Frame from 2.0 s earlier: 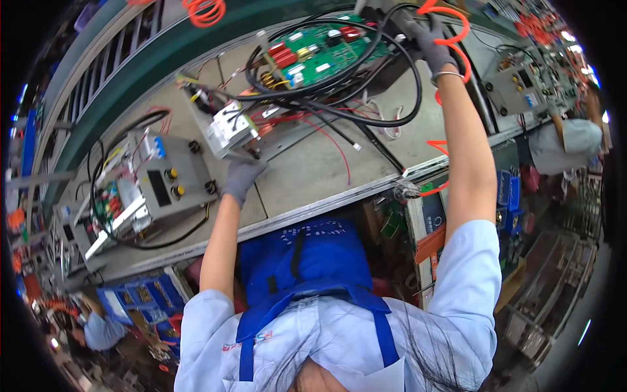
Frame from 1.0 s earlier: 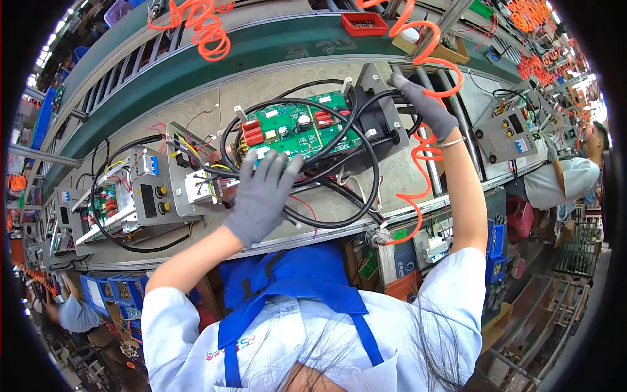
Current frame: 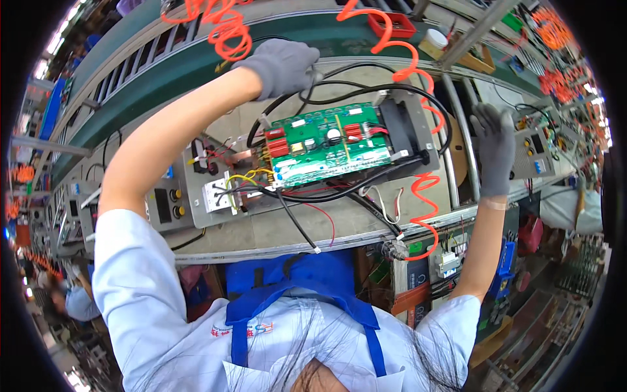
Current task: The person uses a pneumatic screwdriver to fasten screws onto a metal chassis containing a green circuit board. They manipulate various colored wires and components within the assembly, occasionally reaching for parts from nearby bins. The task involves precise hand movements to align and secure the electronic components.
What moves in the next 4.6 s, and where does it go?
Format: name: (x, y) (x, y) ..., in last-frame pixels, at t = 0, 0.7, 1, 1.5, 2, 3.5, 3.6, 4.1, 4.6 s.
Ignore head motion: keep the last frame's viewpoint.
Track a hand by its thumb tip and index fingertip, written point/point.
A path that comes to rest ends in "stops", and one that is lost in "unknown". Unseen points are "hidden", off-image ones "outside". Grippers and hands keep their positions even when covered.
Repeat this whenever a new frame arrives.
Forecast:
long black power cable: (328, 83) (312, 84) (312, 84) (312, 84) (300, 90) (277, 91) (286, 103) stops
yellow-green circuit board wire: (257, 174) (268, 153) (258, 130) (249, 147) (247, 145) (309, 186) (320, 190) (312, 149) (312, 149)
left hand: (321, 77)/(308, 62) (257, 157)/(261, 149) (261, 138)/(266, 131) (248, 119)/(246, 110) (244, 137)/(255, 123) (237, 81)/(236, 62) (249, 108)/(248, 99) (238, 149)/(234, 146) (229, 146)/(228, 140)
right hand: (508, 114)/(485, 106) (296, 236)/(284, 219) (234, 194)/(225, 173) (243, 179)/(239, 167) (253, 144)/(258, 135) (387, 209)/(373, 186) (395, 220)/(382, 201) (365, 232)/(354, 222) (253, 200)/(249, 192)

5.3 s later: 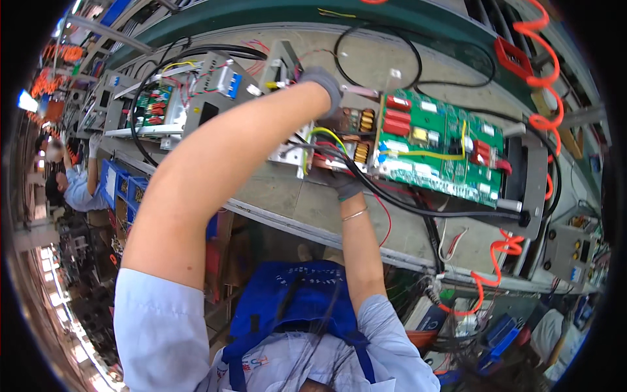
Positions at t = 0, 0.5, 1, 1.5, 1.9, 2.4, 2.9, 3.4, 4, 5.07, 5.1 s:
metal chassis with green circuit board: (407, 149) (400, 162) (406, 160) (371, 145) (341, 138) (287, 113) (287, 118) (278, 116) (276, 108) stops
red plastic stool: hidden hidden (179, 281) hidden hidden hidden hidden hidden (319, 331) (276, 285) (273, 285)
left hand: (328, 95)/(321, 94) (354, 96)/(356, 76) (194, 280)/(191, 277) (145, 269)/(144, 269) (152, 293)/(152, 294) (167, 224)/(169, 215) (161, 217)/(161, 214) (159, 263)/(161, 255) (324, 361)/(328, 361) (264, 300)/(259, 292) (262, 293)/(257, 284)
right hand: (323, 160)/(321, 149) (336, 178)/(342, 173) (343, 178)/(349, 171) (343, 173)/(349, 169) (328, 168)/(332, 162) (267, 156)/(270, 148) (243, 158)/(252, 154) (387, 189)/(398, 177) (397, 123)/(396, 120) (387, 152)/(388, 148) (390, 154)/(391, 148)

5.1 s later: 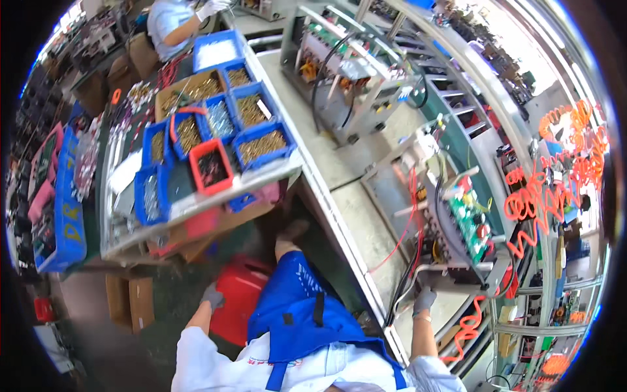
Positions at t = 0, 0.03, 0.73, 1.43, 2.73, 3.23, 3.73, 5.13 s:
red plastic stool: (240, 299) (241, 297) (246, 288) hidden (234, 219) hidden hidden hidden
pneumatic screwdriver: hidden hidden hidden hidden (389, 379) (454, 354) (469, 369) (367, 283)
yellow-green ground lead with terminal: hidden hidden hidden hidden (429, 163) (429, 163) (429, 163) (400, 190)
left hand: (217, 301)/(214, 289) (223, 295)/(220, 282) (235, 297)/(234, 294) (232, 234)/(232, 235) (351, 262)/(354, 264) (360, 261)/(363, 264) (374, 248)/(373, 254) (382, 205)/(385, 192)
right hand: (428, 282)/(427, 280) (428, 284)/(428, 281) (426, 301)/(426, 301) (422, 290)/(421, 292) (406, 380)/(407, 379) (454, 354)/(453, 352) (488, 369)/(483, 361) (369, 300)/(359, 271)

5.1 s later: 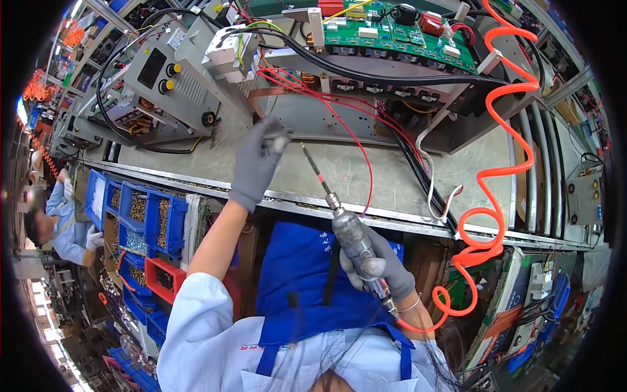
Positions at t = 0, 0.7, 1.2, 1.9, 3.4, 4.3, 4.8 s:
pneumatic screwdriver: (355, 240) (336, 227) (321, 217) (288, 213) (479, 233) (479, 182) (479, 182)
thin red wires: (338, 118) (338, 118) (338, 118) (338, 118) (330, 105) (317, 181) (294, 156)
black-sleeved wire harness with white connector: (426, 186) (426, 186) (426, 186) (426, 186) (426, 186) (406, 165) (382, 148)
left hand: (283, 137)/(277, 120) (283, 130)/(280, 128) (282, 127)/(278, 124) (285, 128)/(281, 122) (365, 150)/(367, 122) (415, 134)/(420, 86) (387, 203)/(386, 197)
right hand: (370, 268)/(340, 228) (336, 240)/(323, 217) (318, 229)/(310, 209) (270, 226)/(299, 191) (475, 236)/(482, 211) (408, 192)/(418, 166) (444, 204)/(453, 180)

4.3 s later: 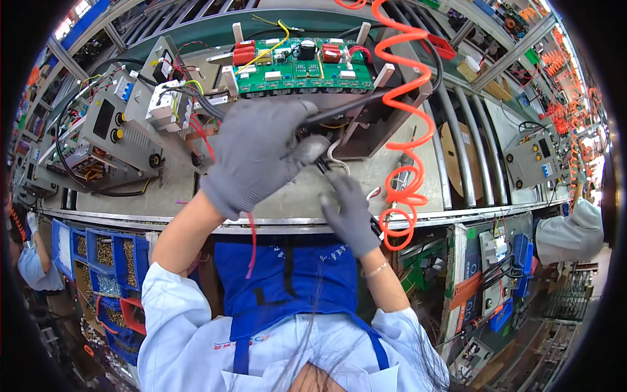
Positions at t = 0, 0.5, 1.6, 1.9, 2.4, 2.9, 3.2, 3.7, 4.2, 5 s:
yellow-green circuit board wire: (269, 49) (269, 49) (269, 49) (269, 49) (269, 49) (269, 49) (271, 48) (189, 62) (185, 86) (198, 111)
thin red wires: (245, 206) (225, 188) stops
black-sleeved wire harness with white connector: (328, 174) (306, 163) (315, 124) (320, 121) (314, 77) (309, 70) (323, 67) (311, 80) (306, 85) (299, 86)
left hand: (313, 154)/(312, 115) (318, 211)/(317, 206) (320, 127)/(309, 115) (332, 142)/(314, 106) (260, 84)/(250, 53) (305, 91)/(303, 84) (274, 53)/(263, 41) (215, 68)/(211, 73) (211, 86)/(211, 83) (232, 107)/(218, 97)
right hand: (329, 198)/(333, 175) (363, 202)/(369, 179) (297, 119)/(308, 119) (297, 123)/(303, 119) (309, 29)/(299, 6) (325, 24)/(329, 5) (341, 23)/(323, 22) (265, 50)/(265, 47) (261, 55)/(261, 54) (258, 58)/(259, 54)

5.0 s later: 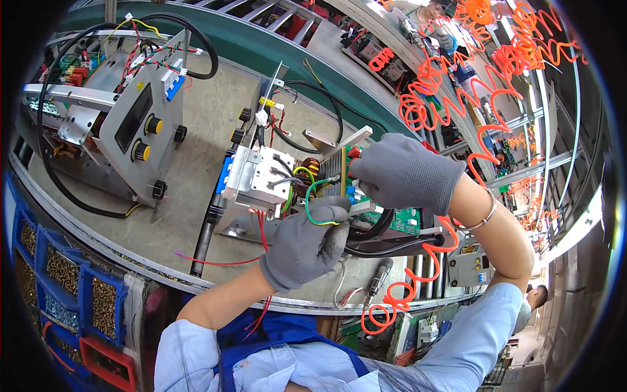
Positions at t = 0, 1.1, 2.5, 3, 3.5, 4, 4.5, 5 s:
yellow-green circuit board wire: (309, 211) (323, 218) (320, 216) (316, 214) (316, 211) (311, 213) hidden hidden
black-sleeved wire harness with white connector: (384, 218) (392, 225) (388, 223) (384, 227) (384, 226) (385, 225) (383, 230) (383, 230)
left hand: (344, 227)/(343, 214) (343, 235)/(347, 220) (344, 235)/(345, 219) (342, 232)/(344, 219) (348, 232)/(347, 222) (339, 234)/(343, 214) (184, 338)/(169, 330) unknown
right hand: (377, 183)/(378, 178) (385, 192)/(388, 183) (380, 190)/(381, 182) (385, 194)/(382, 187) (379, 192)/(375, 187) (376, 180)/(371, 173) (351, 196)/(357, 178) (376, 152)/(375, 146)

